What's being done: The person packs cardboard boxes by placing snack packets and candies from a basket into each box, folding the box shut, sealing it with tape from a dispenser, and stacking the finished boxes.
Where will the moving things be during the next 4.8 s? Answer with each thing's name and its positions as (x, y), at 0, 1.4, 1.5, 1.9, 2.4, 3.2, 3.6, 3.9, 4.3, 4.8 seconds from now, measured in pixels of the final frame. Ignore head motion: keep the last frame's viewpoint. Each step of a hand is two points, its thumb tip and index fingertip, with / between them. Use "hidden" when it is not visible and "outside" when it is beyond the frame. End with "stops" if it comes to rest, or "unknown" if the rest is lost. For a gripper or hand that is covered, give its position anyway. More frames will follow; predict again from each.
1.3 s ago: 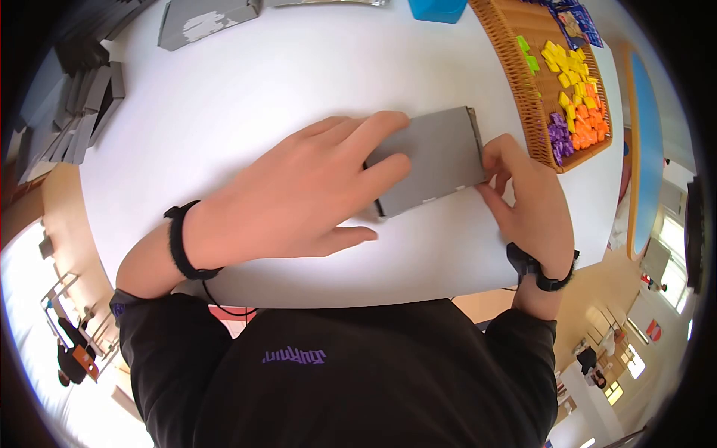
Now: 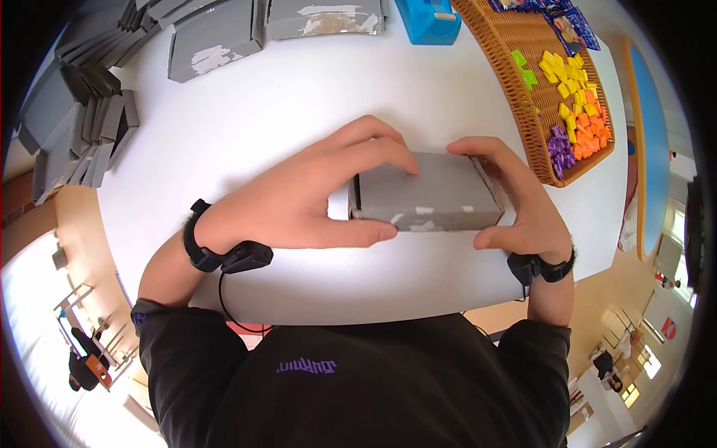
closed gray cardboard box: (426, 193) (435, 214) (435, 214) (436, 212) (429, 218) (434, 217) (436, 215) (438, 213) (426, 211) (416, 205)
left hand: (376, 232)/(413, 175) (395, 156)/(414, 193) (395, 160)/(414, 195) (397, 170)/(423, 194) (397, 206)/(418, 196) (399, 200)/(415, 200) (395, 168)/(418, 195) (397, 177)/(420, 196) (386, 242)/(423, 196) (382, 254)/(423, 189)
right hand: (465, 243)/(454, 150) (464, 218)/(440, 206) (465, 220)/(441, 207) (460, 219)/(445, 192) (457, 229)/(441, 197) (454, 229)/(440, 206) (456, 228)/(455, 185) (460, 234)/(476, 163) (465, 240)/(464, 162) (505, 229)/(452, 146)

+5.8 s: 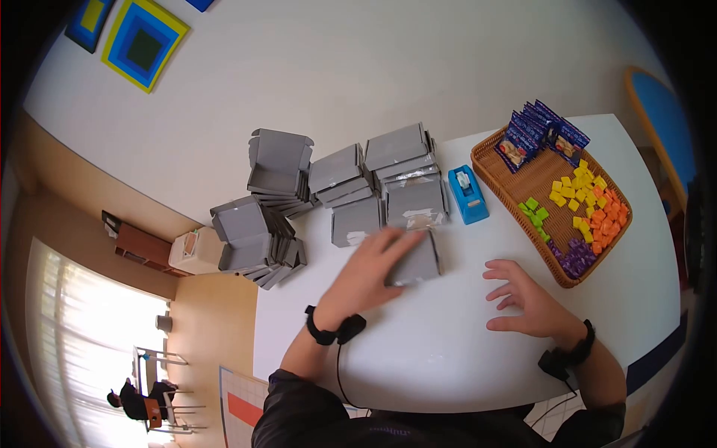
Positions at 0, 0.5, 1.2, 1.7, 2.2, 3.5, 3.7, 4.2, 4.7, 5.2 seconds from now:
closed gray cardboard box: (408, 259) (358, 214) (348, 218) stops
open gray cardboard box: (242, 235) (242, 235) (244, 235) (361, 241) (457, 265) (462, 263) (462, 263) (462, 262) (467, 255) (459, 253)
left hand: (400, 287)/(420, 232) (351, 247)/(355, 201) (249, 274)/(251, 260) (370, 300)/(383, 284) (449, 303)/(460, 286) (431, 323)/(439, 299) (435, 321)/(439, 301) (437, 317)/(442, 303) (451, 311)/(476, 258) (466, 314)/(484, 260)
right hand: (487, 332)/(489, 268) (485, 339)/(479, 302) (484, 336)/(479, 309) (483, 325)/(478, 297) (495, 296)/(494, 275) (504, 278)/(504, 257) (505, 283)/(500, 260) (503, 295)/(499, 252) (501, 312)/(495, 252) (498, 303)/(499, 245)

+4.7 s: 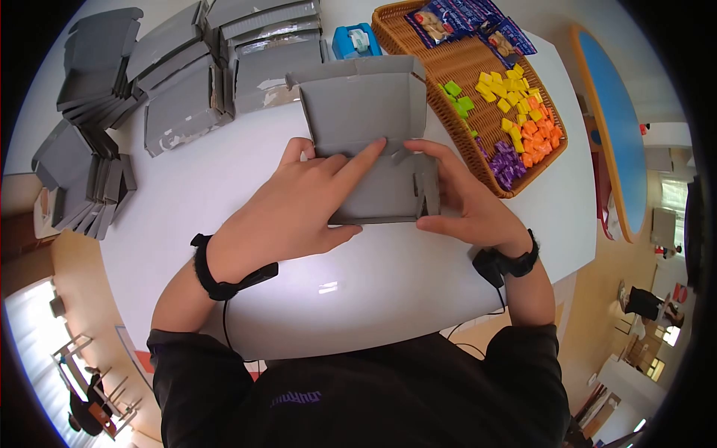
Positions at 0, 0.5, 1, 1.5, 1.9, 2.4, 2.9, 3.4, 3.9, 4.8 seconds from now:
open gray cardboard box: (367, 146) (354, 142) (352, 144) (350, 143) (349, 144) (359, 150) (354, 148) (353, 148) (352, 147) (362, 164)
left hand: (343, 228)/(382, 151) (366, 230)/(392, 153) (376, 225)/(392, 145) (383, 224)/(395, 144) (380, 223)/(398, 139) (388, 230)/(398, 150) (386, 225)/(390, 154) (390, 226)/(396, 146) (395, 227)/(397, 150) (386, 223)/(396, 177)
right hand: (421, 229)/(408, 143) (414, 216)/(414, 134) (417, 208)/(415, 132) (418, 204)/(418, 126) (416, 208)/(419, 129) (411, 207)/(411, 142) (409, 219)/(413, 132) (412, 217)/(411, 137) (416, 215)/(412, 136) (421, 189)/(419, 147)

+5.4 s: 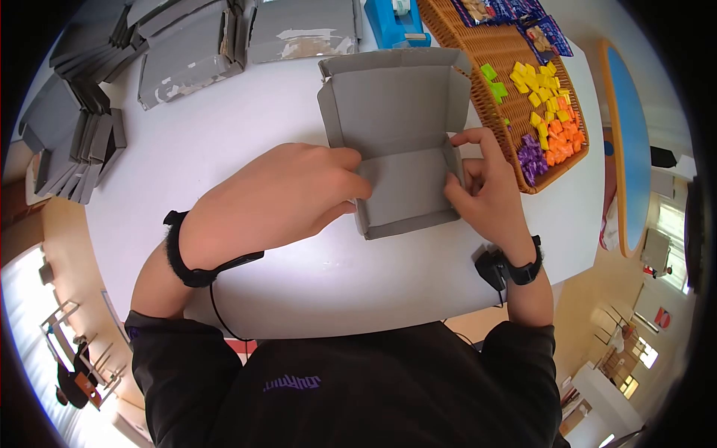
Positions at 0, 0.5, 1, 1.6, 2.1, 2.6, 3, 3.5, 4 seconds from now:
left hand: (344, 209)/(356, 194) (337, 212)/(343, 197) (343, 224)/(351, 194) (361, 240)/(366, 193) (355, 235)/(383, 176) (344, 241)/(363, 174) (354, 241)/(373, 177) (350, 239)/(362, 203) (353, 228)/(362, 204)
right hand: (453, 179)/(454, 139) (449, 181)/(452, 143) (446, 179)/(452, 151) (438, 183)/(453, 175) (439, 185)/(447, 170) (454, 196)/(450, 180) (454, 197)/(467, 192) (454, 206)/(469, 200) (511, 214)/(508, 205)

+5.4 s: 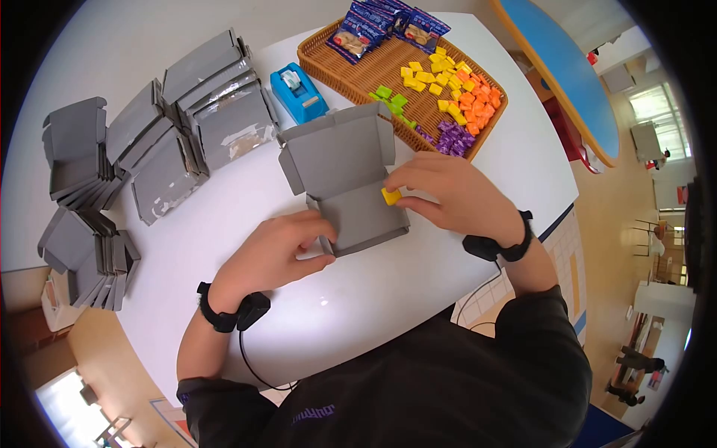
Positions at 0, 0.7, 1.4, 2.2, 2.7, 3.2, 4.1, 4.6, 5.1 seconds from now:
yellow square candy: (391, 196) (376, 195) (380, 188) (389, 187) (387, 188) (372, 196) (363, 190) (368, 193) (381, 204)
left hand: (329, 262)/(330, 243) (326, 263)/(327, 245) (326, 262)/(327, 243) (332, 258)/(332, 242) (334, 258)/(329, 243) (330, 261)/(331, 243) (326, 214)/(304, 178) (319, 230)/(313, 177) (319, 250)/(325, 196)
right hand: (404, 202)/(399, 191) (386, 200)/(384, 194) (396, 200)/(394, 182) (404, 196)/(404, 178) (400, 191)/(402, 177) (405, 198)/(396, 185) (399, 199)/(406, 176) (392, 206)/(376, 172) (419, 206)/(422, 151)

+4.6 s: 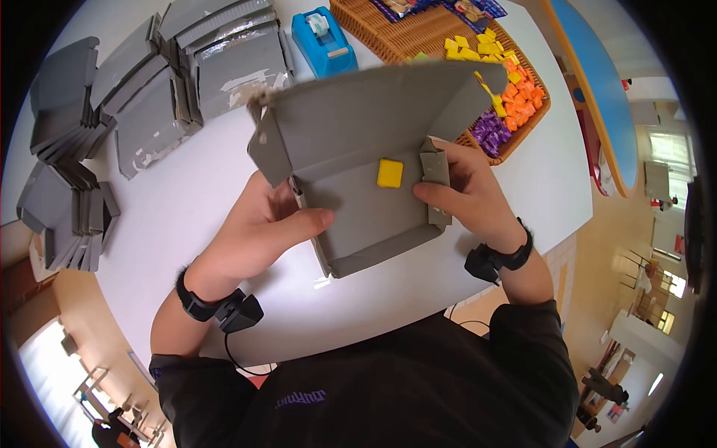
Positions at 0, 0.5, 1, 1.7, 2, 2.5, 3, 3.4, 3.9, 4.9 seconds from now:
open gray cardboard box: (364, 162) (373, 173) (384, 183) (361, 163) (364, 169) (363, 166) (353, 160) stops
yellow square candy: (390, 174) (408, 195) (420, 202) (398, 170) (391, 169) (393, 173) (385, 168) stops
purple wrapped candy: hidden hidden hidden hidden hidden hidden hidden hidden (464, 117) (387, 201)
left hand: (323, 213)/(326, 143) (321, 239)/(338, 172) (339, 262)/(355, 202) (307, 195)/(315, 145) (319, 198)/(336, 165) (321, 195)/(337, 168) (300, 188)/(281, 157) (292, 246)/(315, 219) (313, 237)/(318, 218) (313, 235)/(315, 217)
right hand: (414, 195)/(402, 150) (456, 209)/(469, 141) (442, 212)/(463, 156) (418, 191)/(422, 130) (415, 183)/(416, 140) (407, 192)/(397, 131) (404, 178)/(412, 138) (445, 160)/(454, 130) (464, 128)/(465, 114) (402, 194)/(403, 182)

